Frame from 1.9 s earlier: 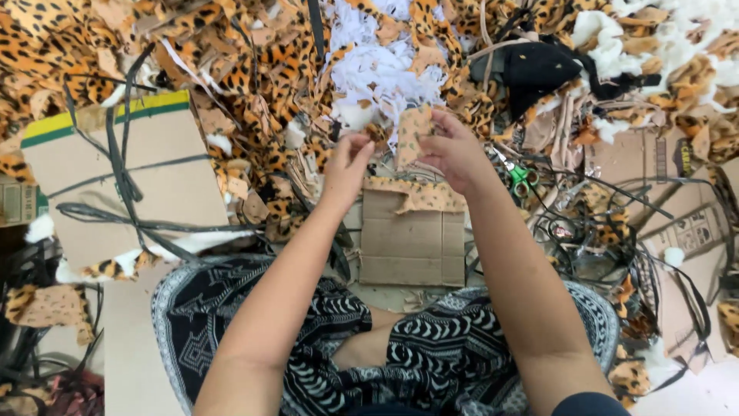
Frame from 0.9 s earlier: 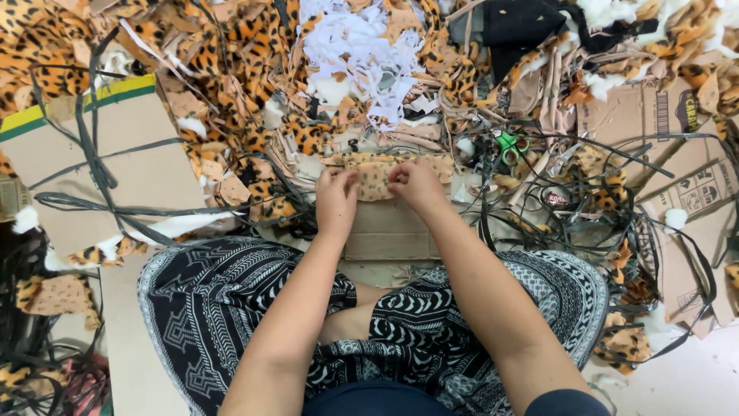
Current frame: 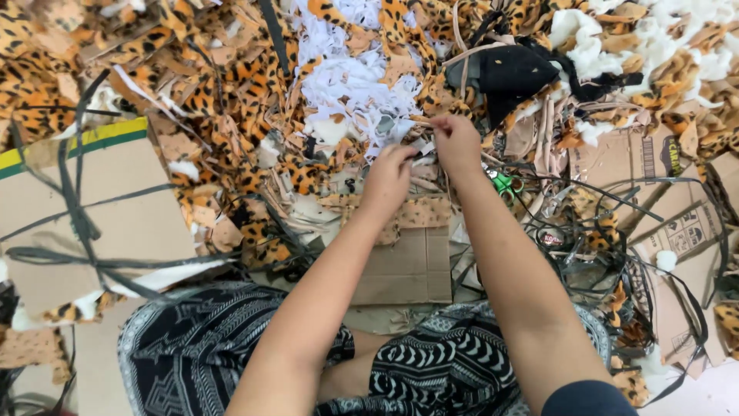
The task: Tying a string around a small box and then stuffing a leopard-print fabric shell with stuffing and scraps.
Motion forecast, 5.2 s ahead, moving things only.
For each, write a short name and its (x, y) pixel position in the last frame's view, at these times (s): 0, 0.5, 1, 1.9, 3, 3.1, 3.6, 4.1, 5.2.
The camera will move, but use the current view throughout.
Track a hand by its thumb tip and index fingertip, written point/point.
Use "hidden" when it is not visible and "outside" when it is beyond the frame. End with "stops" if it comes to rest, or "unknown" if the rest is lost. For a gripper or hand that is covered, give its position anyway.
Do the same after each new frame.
crumpled leopard-print scrap: (436, 119) (450, 85) (472, 45) hidden hidden hidden hidden hidden hidden
black cloth: (513, 74) (513, 74) (515, 74) (519, 75) (543, 82) stops
bunch of leopard-print scraps: hidden hidden hidden hidden (430, 70) (444, 52) (440, 29) (406, 89) (406, 98)
left hand: (411, 163)/(418, 152) (398, 106)/(406, 90) (444, 56)/(461, 45) (408, 117)/(396, 71) (415, 103)/(406, 66) (431, 101)/(421, 44) (418, 124)/(407, 75) (378, 128)/(382, 107) (432, 193)/(427, 161)
right hand: (436, 129)/(431, 122) (462, 70)/(448, 48) (474, 120)/(509, 52) (450, 103)/(444, 83) (442, 78)/(439, 78) (449, 53)/(452, 56) (449, 43)/(465, 17) (435, 128)/(433, 88) (431, 172)/(432, 160)

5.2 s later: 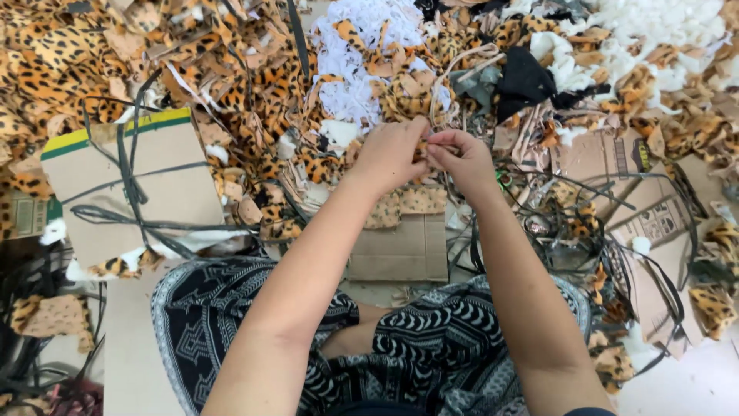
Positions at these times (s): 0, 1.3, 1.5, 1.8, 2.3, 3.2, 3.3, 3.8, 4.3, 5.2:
tan spotted fabric patch: (425, 146) (409, 236) (414, 227) (417, 221) (415, 231) (404, 223) stops
white fabric piece with handwritten number: (339, 134) (339, 134) (339, 134) (339, 134) (339, 134) (339, 134) (340, 130) (331, 123) (379, 173) (383, 247)
left hand: (429, 166)/(425, 138) (378, 233)/(385, 227) (386, 229)/(390, 217) (389, 223)/(393, 212) (387, 227)/(393, 217) (351, 153)/(356, 148) (343, 151)/(344, 141) (328, 109)/(334, 126) (363, 162)/(351, 169) (385, 226)/(367, 213)
right hand: (429, 149)/(429, 139) (427, 222)/(441, 215) (438, 213)/(439, 207) (439, 221)/(437, 200) (439, 218)/(433, 206) (389, 167)/(383, 159) (374, 149)/(365, 144) (343, 136)/(338, 130) (398, 158)/(399, 166) (381, 222)/(387, 216)

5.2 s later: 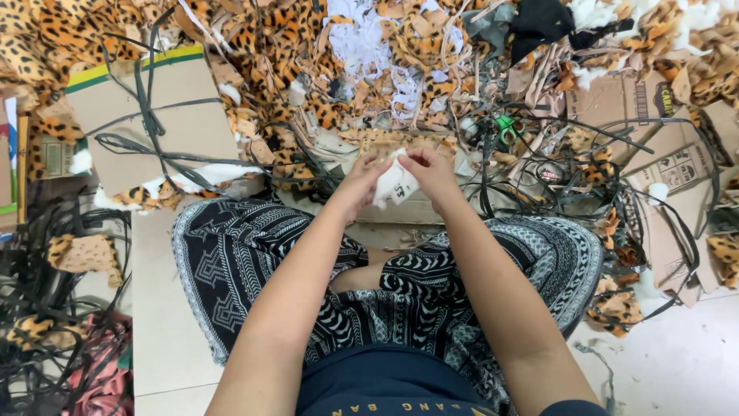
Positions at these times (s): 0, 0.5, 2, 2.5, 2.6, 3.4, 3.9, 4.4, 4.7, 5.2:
bunch of leopard-print scraps: (421, 40) (421, 40) (418, 35) outside outside hidden hidden hidden hidden hidden
clump of lavender-white shreds: (361, 40) (361, 40) (377, 10) outside outside (388, 30) stops
leopard-print fabric strip: hidden hidden hidden hidden hidden hidden hidden outside outside (406, 140)
left hand: (398, 156)/(379, 152) (363, 163)/(369, 161) (393, 79)/(369, 55) outside outside (402, 71)/(397, 72) (400, 59)/(391, 46) (434, 47)/(441, 18) (434, 75)/(437, 43) (373, 140)/(371, 133)
right hand: (394, 158)/(400, 155) (413, 167)/(417, 164) (401, 87)/(420, 33) outside outside (405, 90)/(406, 79) (462, 27)/(458, 24) (443, 47)/(448, 34) (494, 32)/outside (452, 153)/(458, 136)

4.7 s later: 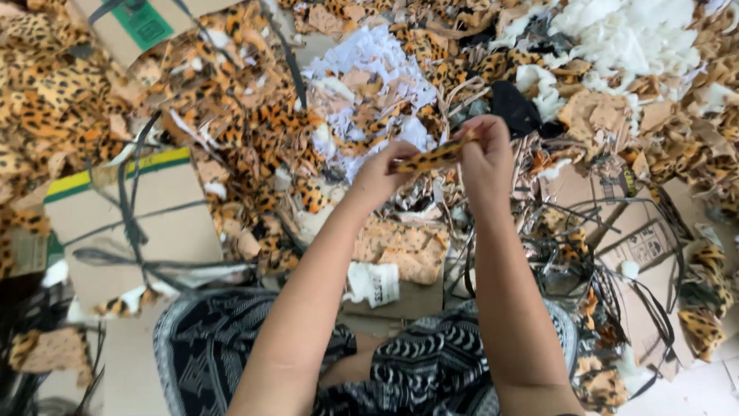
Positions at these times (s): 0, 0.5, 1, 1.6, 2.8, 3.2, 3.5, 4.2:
leopard-print fabric strip: (430, 158) (393, 256) (413, 278) (433, 251) (433, 251) (433, 251) (433, 251) hidden
rounded leopard-print fabric piece: (595, 117) (595, 117) (595, 117) (595, 117) (589, 68) (531, 97) (428, 201) (388, 290)
left hand: (417, 182)/(419, 154) (360, 235)/(358, 228) (381, 268)/(384, 255) (527, 169)/(531, 154) (543, 113)/(551, 105) (495, 90)/(488, 90) (390, 179)/(384, 188) (352, 271)/(350, 269)
right hand: (472, 153)/(471, 127) (437, 243)/(442, 225) (442, 272)/(437, 258) (525, 165)/(522, 156) (588, 97)/(596, 62) (567, 100)/(579, 97) (462, 193)/(469, 183) (425, 277)/(428, 267)

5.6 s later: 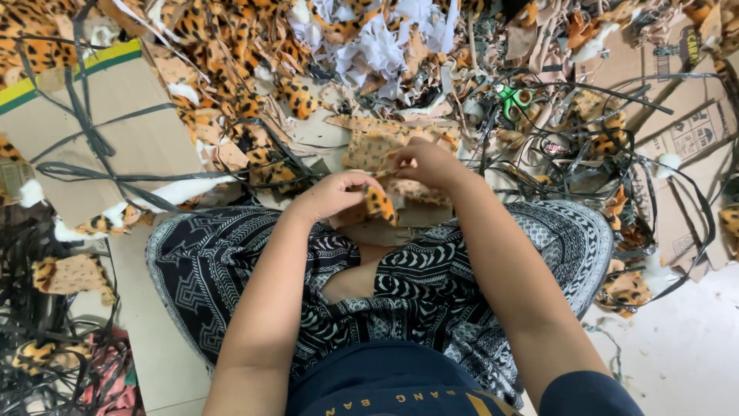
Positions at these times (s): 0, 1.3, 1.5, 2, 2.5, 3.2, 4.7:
white fabric piece with handwritten number: (379, 173) (379, 173) (379, 173) (384, 172) (400, 116) stops
leopard-print fabric strip: (398, 168) (401, 132) (401, 132) (401, 132) (424, 163) (432, 149) (434, 128)
rounded leopard-print fabric piece: (381, 205) (400, 205) (399, 212) (401, 221) (390, 199) (373, 195) (384, 205)
left hand: (363, 201)/(383, 193) (367, 187)/(366, 179) (369, 198)/(384, 198) (368, 213)/(387, 218) (370, 177)/(372, 163) (366, 167)/(371, 158) (397, 178)/(393, 165)
right hand: (393, 180)/(395, 173) (453, 193)/(447, 184) (424, 161)/(416, 157) (399, 174)/(401, 172) (415, 156)/(433, 149) (398, 204)/(408, 188) (457, 108)/(444, 108)

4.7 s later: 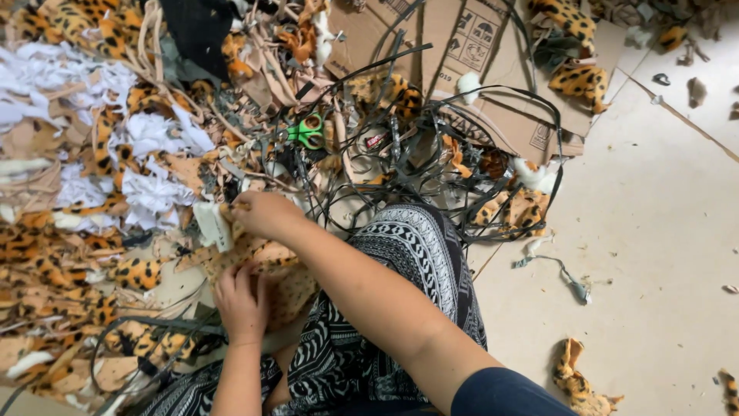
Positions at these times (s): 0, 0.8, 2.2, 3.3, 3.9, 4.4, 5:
white fabric piece with handwritten number: (212, 225) (222, 226) (248, 275) (237, 267) (181, 265) (193, 289) (165, 291)
leopard-print fabric strip: (242, 225) (258, 229) (255, 210) (231, 208) (257, 240) (257, 240) (251, 234)
left hand: (261, 274)/(253, 263) (246, 261)/(236, 252) (240, 253)/(229, 232) (225, 247)/(208, 237) (166, 264)/(152, 260) (164, 295)/(159, 284) (247, 279)/(227, 255)
right hand: (232, 210)/(235, 205) (245, 216)/(240, 213) (252, 184)/(238, 179) (240, 193)/(243, 174) (238, 209)/(236, 193) (305, 242)/(306, 231) (268, 242)/(270, 231)

